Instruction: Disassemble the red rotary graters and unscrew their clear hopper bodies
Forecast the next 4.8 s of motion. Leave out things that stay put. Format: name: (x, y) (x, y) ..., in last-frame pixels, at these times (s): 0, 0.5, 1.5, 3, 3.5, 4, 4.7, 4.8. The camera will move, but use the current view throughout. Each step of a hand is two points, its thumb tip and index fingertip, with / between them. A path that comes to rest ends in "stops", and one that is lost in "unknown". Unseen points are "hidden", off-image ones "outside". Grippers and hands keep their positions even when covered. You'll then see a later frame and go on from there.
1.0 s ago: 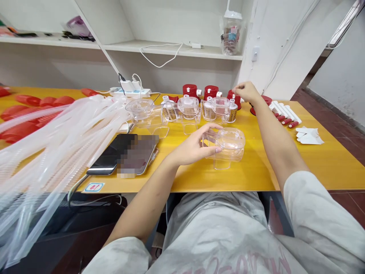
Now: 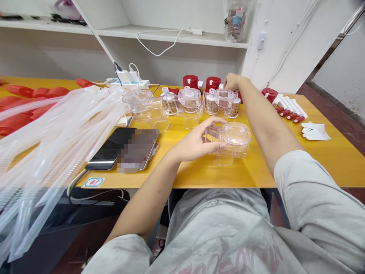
red and black screwdriver: hidden (270, 89) hidden hidden hidden hidden (291, 67) (275, 70)
small red square pusher cup: hidden (252, 85) (251, 115) (255, 118) stops
right hand: (214, 82)/(218, 80) (250, 77)/(252, 76) (249, 118)/(250, 110) (253, 112)/(252, 111) (251, 114)/(254, 112) (253, 111)/(253, 110) (291, 24)/(290, 23) (267, 34)/(264, 37)

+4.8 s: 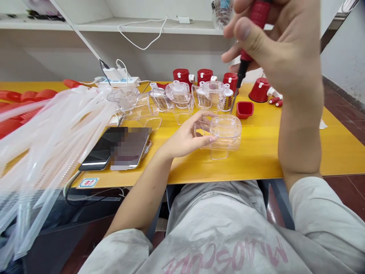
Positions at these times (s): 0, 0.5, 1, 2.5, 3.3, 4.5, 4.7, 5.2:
red and black screwdriver: (248, 52) (225, 71) (225, 70) (249, 82) (259, 64) (243, 78) (243, 77) (239, 79)
right hand: (225, 4)/(233, 12) (201, 46)/(213, 39) (203, 45)/(212, 35) (233, 79)/(246, 72) (242, 50)/(256, 45) (221, 84)/(231, 62) (221, 81)/(233, 61) (222, 68)/(219, 47)

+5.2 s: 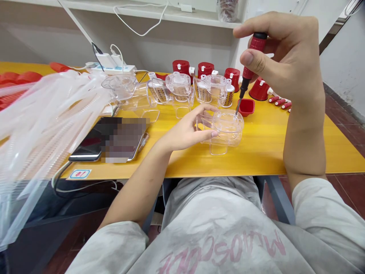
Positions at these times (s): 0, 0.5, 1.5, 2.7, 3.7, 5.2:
right hand: (234, 58)/(231, 36) (239, 75)/(241, 39) (247, 62)/(244, 34) (241, 71)/(248, 23) (241, 75)/(244, 31) (237, 74)/(239, 36)

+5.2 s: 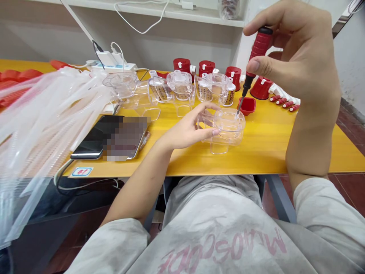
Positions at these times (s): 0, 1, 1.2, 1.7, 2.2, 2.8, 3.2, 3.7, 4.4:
right hand: (240, 72)/(243, 33) (251, 73)/(252, 18) (240, 72)/(241, 25) (238, 75)/(242, 30) (240, 71)/(240, 30) (242, 70)/(245, 15) (239, 69)/(240, 28) (241, 69)/(241, 26) (250, 66)/(249, 12)

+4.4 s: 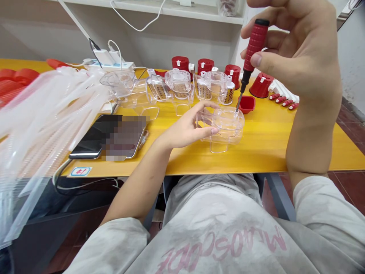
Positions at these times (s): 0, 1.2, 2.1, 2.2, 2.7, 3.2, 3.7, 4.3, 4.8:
right hand: (248, 63)/(247, 7) (272, 68)/outside (259, 66)/outside (251, 65)/(246, 1) (237, 69)/(243, 21) (244, 63)/(248, 10) (244, 65)/(252, 6) (244, 66)/(251, 8) (245, 71)/(243, 19)

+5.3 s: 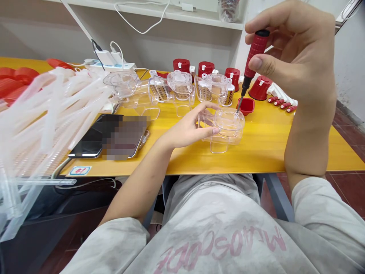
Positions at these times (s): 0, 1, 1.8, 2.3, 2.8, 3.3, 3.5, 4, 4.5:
right hand: (246, 70)/(248, 29) (246, 69)/(247, 24) (243, 71)/(246, 25) (243, 69)/(247, 23) (240, 82)/(244, 28) (243, 76)/(243, 27) (248, 73)/(248, 17) (247, 72)/(248, 20) (247, 76)/(251, 14)

